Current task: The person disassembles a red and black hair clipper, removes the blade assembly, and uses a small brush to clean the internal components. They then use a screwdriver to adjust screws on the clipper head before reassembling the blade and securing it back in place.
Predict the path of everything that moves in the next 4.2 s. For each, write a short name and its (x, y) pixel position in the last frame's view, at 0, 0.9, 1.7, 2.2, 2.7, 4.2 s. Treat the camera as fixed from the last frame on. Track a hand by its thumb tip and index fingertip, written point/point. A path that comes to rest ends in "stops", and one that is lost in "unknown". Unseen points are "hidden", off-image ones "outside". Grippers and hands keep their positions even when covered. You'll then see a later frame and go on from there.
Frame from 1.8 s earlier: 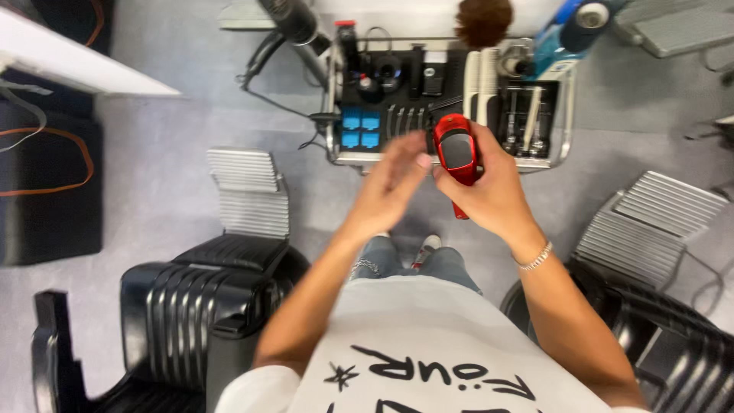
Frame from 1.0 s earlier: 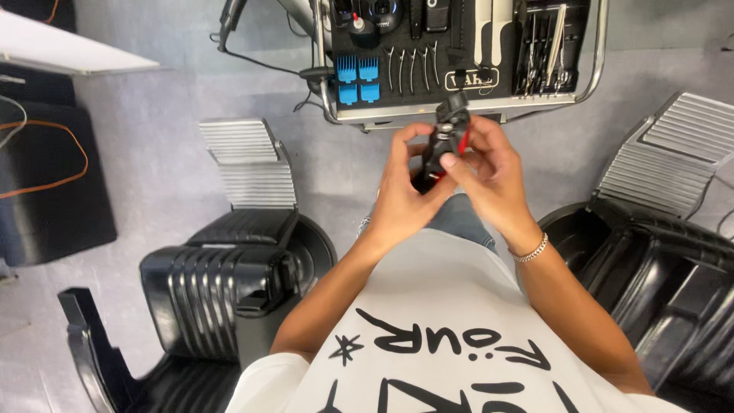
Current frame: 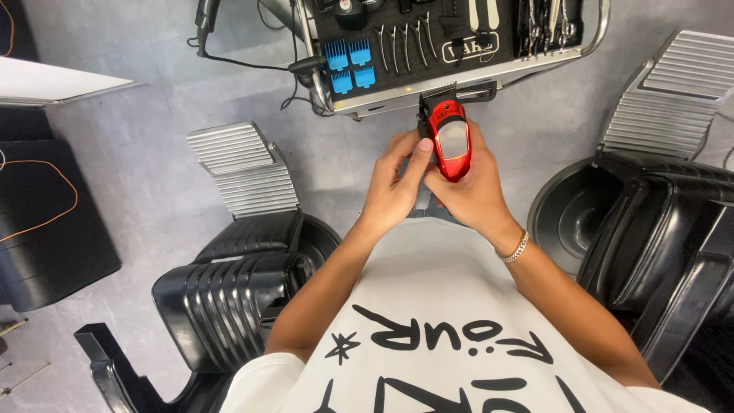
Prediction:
red and black hair clipper: (448, 138) (453, 141) (460, 141) (443, 138) (439, 136) (435, 131)
small screwdriver with round black handle: (484, 41) (484, 41) (484, 41) (484, 41) hidden (479, 21)
left hand: (428, 145)/(436, 138) (428, 153)/(434, 136) (440, 156)/(442, 141) (442, 148)/(429, 139) (440, 138)/(422, 131) (441, 163)/(416, 110)
right hand: (425, 167)/(438, 122) (441, 179)/(454, 115) (443, 166)/(450, 134) (434, 164)/(444, 104) outside outside

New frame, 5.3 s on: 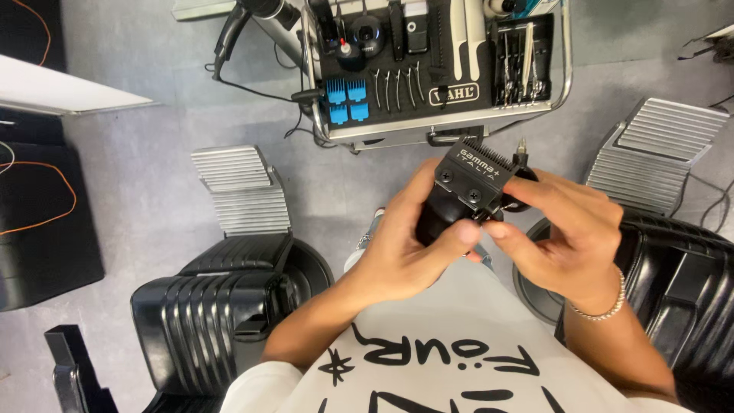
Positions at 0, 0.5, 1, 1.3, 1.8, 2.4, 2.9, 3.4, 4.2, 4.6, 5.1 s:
red and black hair clipper: (461, 193) (444, 190) (445, 183) (442, 182) (448, 187) (444, 180) (437, 173) (447, 174) (441, 156) (439, 165) (450, 170)
small screwdriver with round black handle: (520, 178) (538, 217) (513, 209) (508, 206) (501, 211) (481, 197) (495, 198) (504, 200) (481, 175) (506, 191) (509, 197)
left hand: (480, 224)/(478, 173) (467, 208)/(443, 157) (462, 198)/(442, 158) (464, 194)/(435, 148) (465, 195)/(439, 155) (462, 186)/(440, 154) (459, 184)/(431, 146) (468, 180)/(439, 144) (463, 166)/(432, 127) (464, 176)/(432, 134) (472, 178)/(439, 138)
right hand: (484, 221)/(510, 181) (526, 224)/(527, 196) (499, 210)/(502, 194) (496, 209)/(496, 210) (490, 213)/(481, 224) (498, 213)/(500, 195) (488, 200)/(487, 220) (491, 202)/(493, 223) (515, 200)/(509, 179) (495, 197)/(491, 215) (490, 204)/(499, 228)

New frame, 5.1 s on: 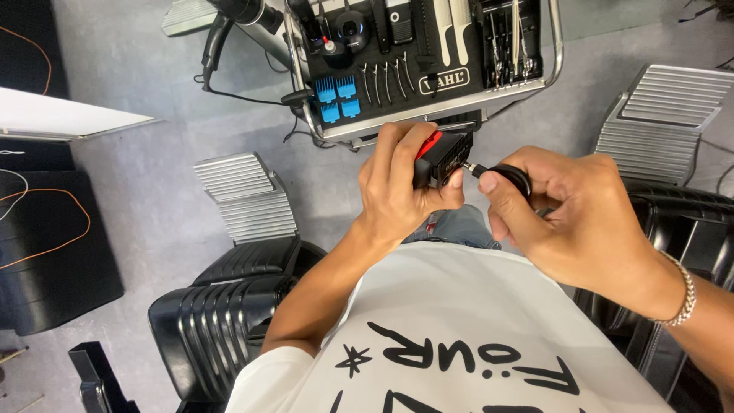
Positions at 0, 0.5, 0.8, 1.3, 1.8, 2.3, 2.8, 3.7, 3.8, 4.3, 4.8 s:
red and black hair clipper: (442, 156) (439, 155) (431, 154) (429, 156) (435, 157) (429, 146) (435, 150) (445, 149) (445, 150) (438, 151) (435, 145)
small screwdriver with round black handle: (505, 179) (479, 170) (473, 170) (498, 180) (498, 183) (508, 175) (482, 182) (490, 176) (491, 178) (495, 181) (482, 170)
left hand: (465, 163)/(427, 125) (462, 162)/(427, 127) (455, 161)/(424, 129) (452, 167)/(424, 126) (458, 162)/(424, 127) (450, 156)/(426, 125) (458, 164)/(428, 123) (465, 164)/(432, 122) (464, 164)/(433, 122) stops
right hand: (484, 187)/(495, 211) (496, 186)/(509, 182) (524, 190)/(507, 163) (482, 186)/(485, 204) (484, 193)/(501, 193) (501, 186)/(502, 172) (465, 190)/(469, 204) (470, 188)/(472, 191) (472, 190)/(485, 191) (480, 192)/(498, 198) (466, 173)/(462, 197)

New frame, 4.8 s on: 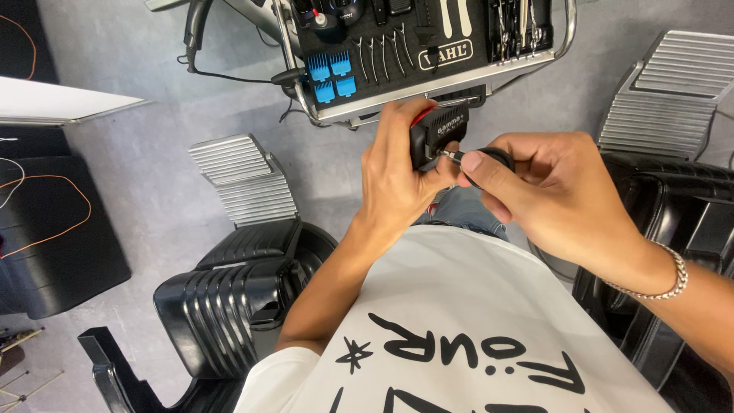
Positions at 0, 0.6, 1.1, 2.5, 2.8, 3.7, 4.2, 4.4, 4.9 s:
small screwdriver with round black handle: (487, 159) (485, 168) (499, 165) (511, 162) (510, 143) (493, 141) (503, 144) (499, 147) (497, 152)
left hand: (464, 148)/(429, 105) (464, 149)/(426, 103) (457, 141)/(432, 111) (452, 136)/(431, 105) (450, 134)/(426, 105) (453, 136)/(423, 106) (451, 135)/(425, 107) (455, 137)/(424, 107) (459, 143)/(417, 105)
right hand: (470, 163)/(465, 189) (464, 175)/(475, 177) (477, 172)/(487, 187) (492, 165)/(503, 162) (495, 150)/(494, 166) (515, 158)/(494, 134) (490, 153)/(503, 168) (485, 153)/(503, 176) (488, 152)/(477, 183)

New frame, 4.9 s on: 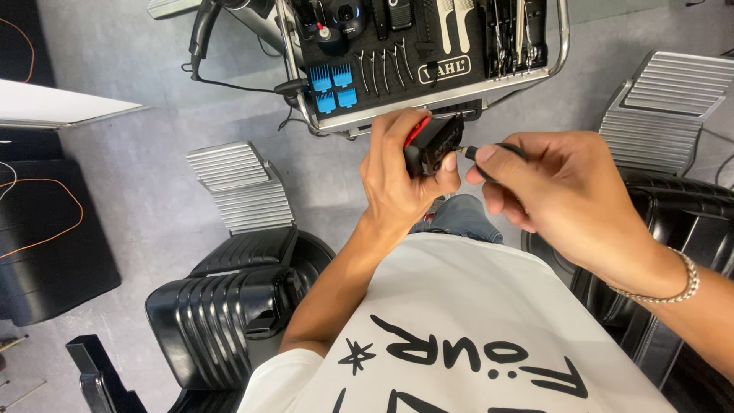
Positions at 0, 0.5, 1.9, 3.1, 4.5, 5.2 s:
red and black hair clipper: (432, 142) (434, 137) (422, 127) (426, 128) (424, 132) (431, 133)
small screwdriver with round black handle: (497, 155) (481, 154) (474, 150) (479, 149) (494, 149) (504, 152)
left hand: (459, 146)/(419, 109) (460, 141)/(422, 104) (445, 131)/(417, 100) (448, 134)/(420, 103) (447, 136)/(419, 106) (455, 138)/(423, 108)
right hand: (487, 155)/(476, 185) (499, 173)/(501, 154) (510, 158)/(485, 123) (519, 160)/(485, 123) (490, 161)/(498, 147) (480, 153)/(479, 172)

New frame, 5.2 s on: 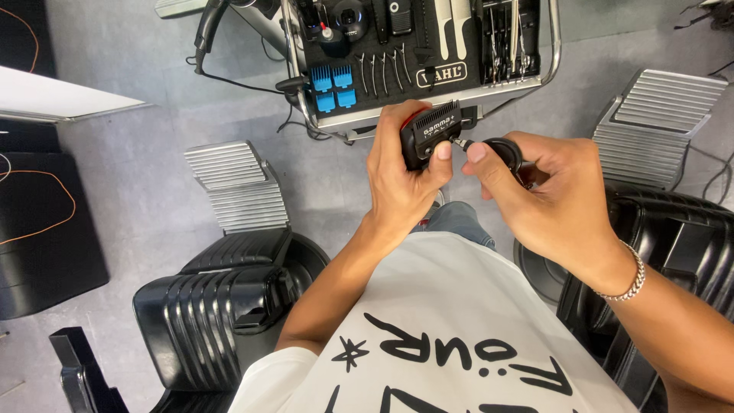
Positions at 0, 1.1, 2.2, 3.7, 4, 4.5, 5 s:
red and black hair clipper: (429, 133) (425, 133) (437, 120) (413, 96) (411, 99) (431, 115) (435, 118)
small screwdriver with round black handle: (498, 153) (491, 151) (514, 127) (479, 49) (478, 56) (530, 88) (475, 141)
left hand: (452, 138)/(423, 110) (449, 140)/(418, 113) (453, 125)/(430, 99) (419, 87)/(414, 76) (419, 89)/(415, 78) (445, 116)/(431, 87) (445, 130)/(429, 86)
right hand: (476, 152)/(473, 172) (469, 155)/(478, 177) (490, 132)/(490, 119) (445, 20)/(451, 34) (449, 28)/(459, 43) (518, 94)/(509, 76) (463, 152)/(471, 138)

